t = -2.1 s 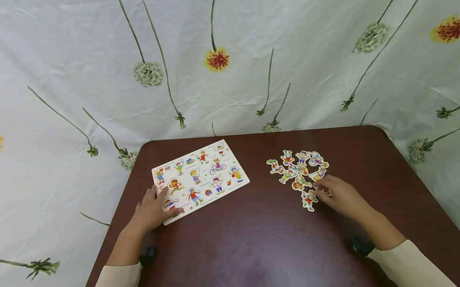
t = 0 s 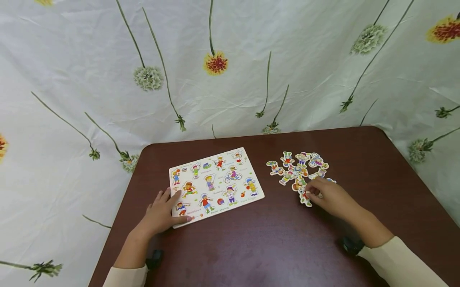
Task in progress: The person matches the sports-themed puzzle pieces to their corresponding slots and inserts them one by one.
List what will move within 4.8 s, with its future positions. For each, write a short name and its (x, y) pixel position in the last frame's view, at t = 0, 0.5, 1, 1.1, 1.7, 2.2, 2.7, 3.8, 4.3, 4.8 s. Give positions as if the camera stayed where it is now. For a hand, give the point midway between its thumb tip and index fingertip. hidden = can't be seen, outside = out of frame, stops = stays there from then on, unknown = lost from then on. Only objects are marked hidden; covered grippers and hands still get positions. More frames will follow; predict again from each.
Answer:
wooden sports puzzle board: (216, 186) (228, 188) (237, 189) (239, 189) (248, 190) (252, 190) hidden hidden (252, 190) (253, 190)
red-shirted soccer player puzzle piece: (305, 196) (300, 190) (294, 186) (292, 184) (280, 176) (268, 171) (260, 169) stops
left hand: (176, 203) (188, 204) (196, 204) unknown
right hand: (298, 193) (293, 188) (287, 183) (285, 182) (273, 175) (261, 170) (252, 168) stops

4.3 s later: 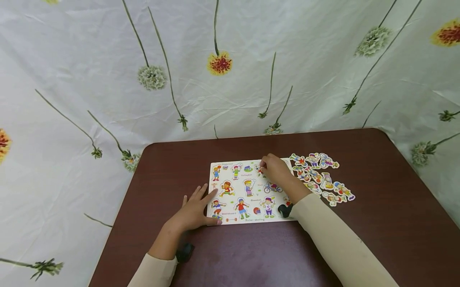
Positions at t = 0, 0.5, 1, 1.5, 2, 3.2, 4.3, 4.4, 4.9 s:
green-shirted child puzzle piece: (314, 175) (314, 175) (314, 175) (314, 175) hidden (312, 179) (296, 181) (292, 181) (276, 177)
right hand: (252, 168) (252, 167) (258, 164) (270, 166) (288, 169) (300, 183) (289, 179) (284, 178) (267, 174)

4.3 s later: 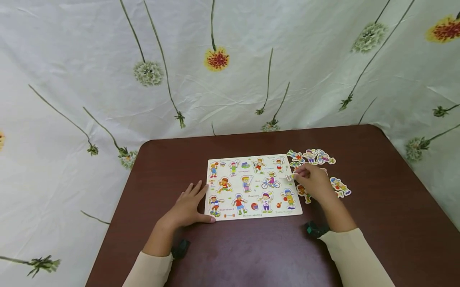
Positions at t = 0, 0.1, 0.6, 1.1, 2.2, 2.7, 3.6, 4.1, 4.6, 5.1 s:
wooden sports puzzle board: (252, 187) (252, 186) (257, 186) (262, 185) hidden (262, 185) stops
green-shirted child puzzle piece: (293, 176) (289, 176) (273, 173) (259, 167) (242, 166) stops
right hand: (286, 175) (282, 174) (264, 170) (251, 165) (233, 166) (231, 167) (233, 166) (233, 165) (242, 164) (257, 168)

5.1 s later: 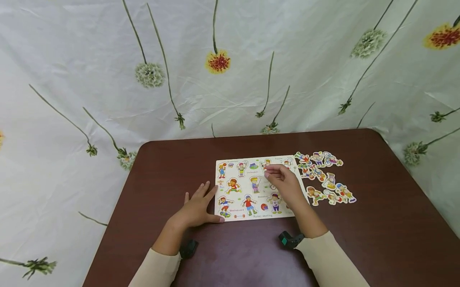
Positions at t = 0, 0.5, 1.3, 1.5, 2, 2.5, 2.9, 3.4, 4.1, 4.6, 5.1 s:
orange running child puzzle piece: (314, 195) (314, 195) (314, 195) (314, 194) (314, 193) (313, 191) (311, 187) (293, 185) (260, 184) (242, 183) (234, 185)
right hand: (256, 170) (279, 172) (302, 189) (303, 192) (304, 193) (305, 190) (303, 186) (284, 183) (251, 182) (235, 183) (227, 183)

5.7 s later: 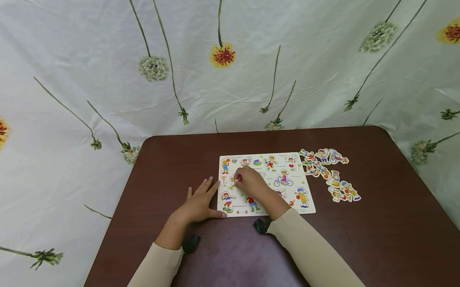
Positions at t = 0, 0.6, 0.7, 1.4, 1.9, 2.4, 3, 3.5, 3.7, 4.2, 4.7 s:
right hand: (228, 181) (227, 181) (227, 181) (231, 168) (246, 163) (271, 162) (308, 167) (326, 181) (328, 187) (329, 196) (328, 194)

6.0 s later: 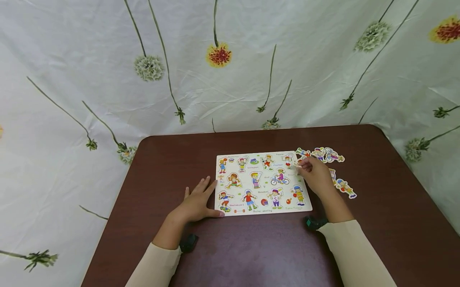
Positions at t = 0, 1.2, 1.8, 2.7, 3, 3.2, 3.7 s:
child in white and red puzzle piece: (296, 167) (288, 161) stops
right hand: (289, 167) (277, 160) (277, 159) (290, 152) (300, 155) (308, 157) (329, 170)

